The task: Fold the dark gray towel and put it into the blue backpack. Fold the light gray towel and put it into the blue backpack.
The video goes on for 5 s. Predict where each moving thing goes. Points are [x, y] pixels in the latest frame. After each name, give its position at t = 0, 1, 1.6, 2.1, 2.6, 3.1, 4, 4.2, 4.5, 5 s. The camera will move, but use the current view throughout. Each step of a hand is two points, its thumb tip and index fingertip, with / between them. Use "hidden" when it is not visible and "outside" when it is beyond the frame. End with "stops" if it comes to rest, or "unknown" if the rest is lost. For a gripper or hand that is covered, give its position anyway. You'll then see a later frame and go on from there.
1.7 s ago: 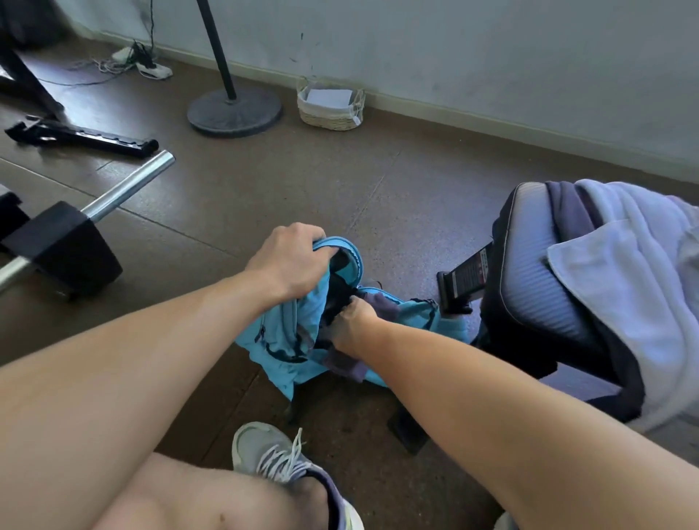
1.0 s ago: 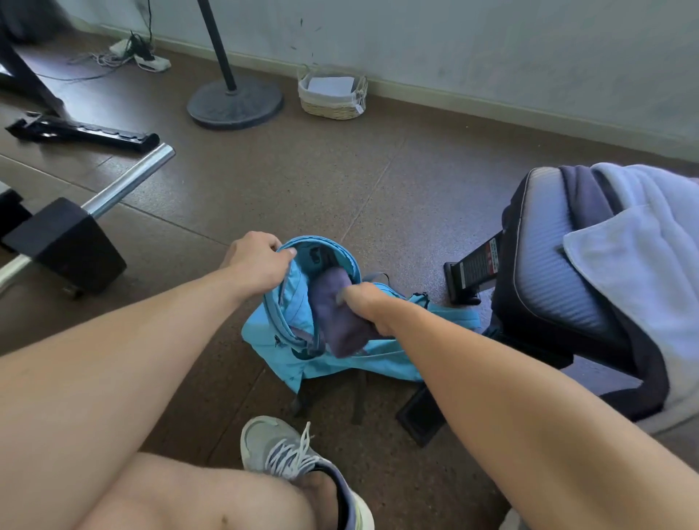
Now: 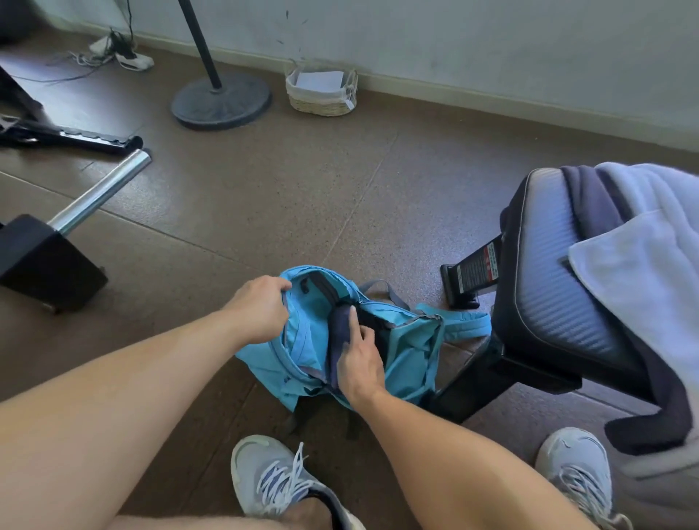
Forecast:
blue backpack: [315, 348] [328, 371] hidden hidden hidden hidden hidden hidden hidden hidden
light gray towel: outside outside outside outside outside outside [690, 380] [597, 334] [575, 327] [581, 327]
left hand: [274, 298]/[290, 279] [291, 306]/[315, 281] [438, 256]/[453, 253] [657, 308]/[672, 249] outside outside outside [563, 243]/[535, 230] [446, 258]/[456, 262] [359, 236]/[376, 244]
right hand: [349, 346]/[356, 310] [373, 333]/[385, 318] [489, 208]/[466, 152] outside outside outside outside outside outside outside

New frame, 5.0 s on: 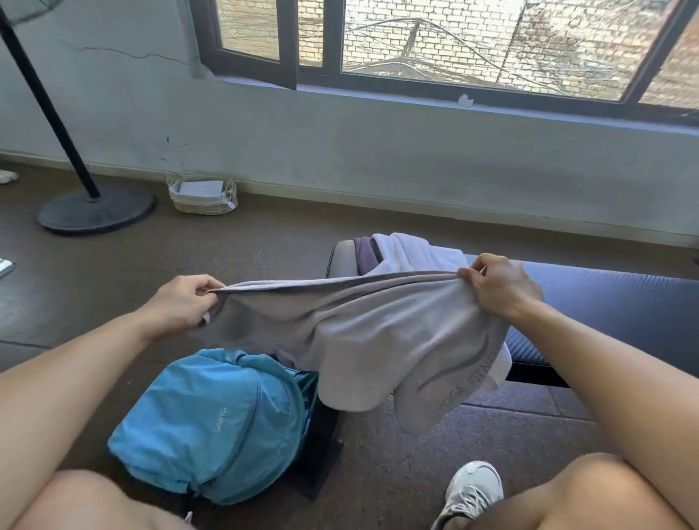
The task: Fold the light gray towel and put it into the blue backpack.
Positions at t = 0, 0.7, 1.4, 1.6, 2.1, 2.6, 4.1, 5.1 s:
light gray towel: [371, 333] [377, 339] [413, 334] [415, 336] [409, 343] [413, 355] [366, 336] [325, 360]
left hand: [212, 298]/[225, 302] [333, 263]/[327, 290] [312, 270]/[305, 285] [299, 277]/[295, 289] [383, 265]/[384, 274] [364, 272]/[364, 273] [270, 235]/[275, 239] [302, 261]/[299, 269]
right hand: [461, 261]/[471, 277] [418, 293]/[432, 296] [536, 295]/[541, 299] [541, 289]/[571, 310] [414, 274]/[422, 263] [390, 291]/[378, 284] [379, 332]/[408, 306] [402, 362]/[394, 335]

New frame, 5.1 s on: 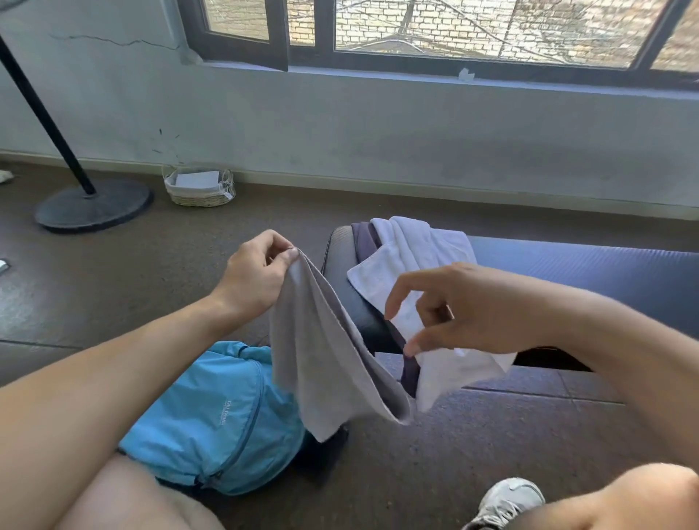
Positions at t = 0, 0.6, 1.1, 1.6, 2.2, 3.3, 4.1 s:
light gray towel: [325, 350] [316, 345] [320, 318] [360, 303] [378, 320] [356, 342] [350, 343]
left hand: [295, 249]/[293, 258] [337, 226]/[335, 238] [268, 193]/[269, 206] [240, 200]/[247, 213] [316, 211]/[321, 224] [368, 253]/[358, 260] [374, 266]/[365, 275]
right hand: [402, 352]/[392, 323] [330, 331]/[347, 318] [365, 341]/[385, 338] [476, 220]/[463, 242] [468, 244]/[454, 231] [380, 311]/[402, 297] [362, 317]/[364, 281]

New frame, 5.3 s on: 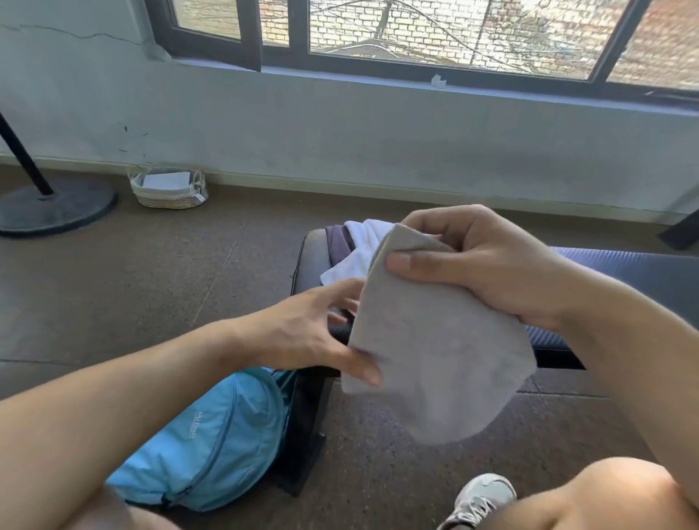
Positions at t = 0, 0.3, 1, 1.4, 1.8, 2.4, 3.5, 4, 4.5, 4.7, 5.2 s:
light gray towel: [437, 339] [389, 325] [412, 324] [414, 313] [393, 225] [390, 289] [390, 286] [390, 286] [395, 293] stops
left hand: [379, 377]/[392, 308] [345, 382]/[364, 354] [336, 332]/[322, 307] [335, 312]/[320, 303] [294, 207]/[291, 199] [324, 332]/[322, 306] [311, 328]/[310, 318] [319, 312]/[326, 305] [327, 334]/[317, 330] [331, 302]/[325, 280] [342, 333]/[326, 266]
right hand: [394, 263]/[395, 267] [414, 218]/[412, 222] [471, 253]/[473, 264] [481, 247]/[490, 259] [495, 224]/[507, 217] [478, 305]/[478, 297] [476, 318]/[477, 315] [478, 315]/[467, 306] [536, 311]/[500, 331] [489, 285]/[500, 305] [459, 289]/[473, 299]

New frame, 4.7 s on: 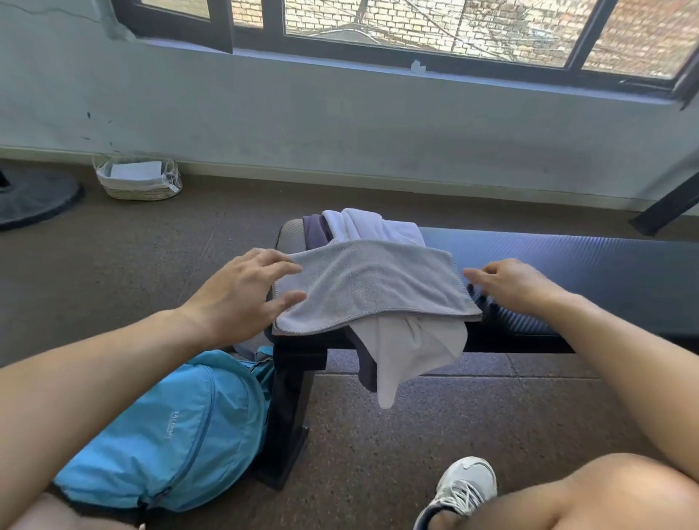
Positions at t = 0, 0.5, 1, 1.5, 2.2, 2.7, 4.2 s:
light gray towel: [375, 284] [376, 283] [391, 263] [322, 288] [316, 295] [318, 287] [320, 274]
left hand: [305, 294]/[300, 271] [318, 325]/[302, 257] [380, 314]/[376, 254] [274, 269]/[280, 255] [288, 261]/[285, 279] [276, 269]/[267, 280] [285, 275]/[283, 256]
right hand: [467, 272]/[478, 292] [437, 277]/[451, 286] [422, 227]/[411, 219] [326, 249]/[316, 232] [309, 238]/[298, 227] [331, 264]/[362, 259] [360, 267]/[350, 232]

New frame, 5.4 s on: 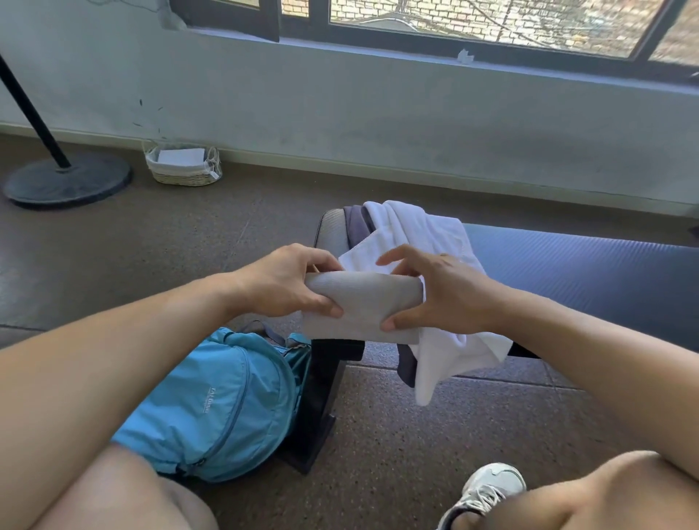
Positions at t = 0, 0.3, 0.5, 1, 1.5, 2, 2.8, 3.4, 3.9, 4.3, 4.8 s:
blue backpack: [218, 407] [218, 407] [218, 407] [218, 407] [218, 407] [218, 407] [218, 407] [163, 368] [168, 376] [164, 376] [173, 391]
light gray towel: [360, 306] [364, 278] [368, 279] [327, 261] [232, 310] [236, 347] [269, 358] [262, 363] [232, 390] [219, 389] [230, 394]
left hand: [340, 313]/[349, 280] [342, 291]/[348, 256] [346, 304]/[346, 273] [325, 311]/[327, 298] [208, 251]/[209, 276] [185, 324]/[171, 326] [240, 445]/[236, 395] [178, 324]/[161, 338] [151, 360]/[155, 361] [195, 343]/[181, 351] [211, 356]/[198, 369]
right hand: [385, 326]/[377, 270] [381, 295]/[373, 252] [384, 299]/[382, 261] [344, 240]/[355, 208] [208, 280]/[224, 256] [234, 329]/[240, 314] [284, 338]/[293, 336] [273, 346]/[284, 346] [245, 374]/[262, 366] [226, 381]/[249, 360] [241, 379]/[255, 377]

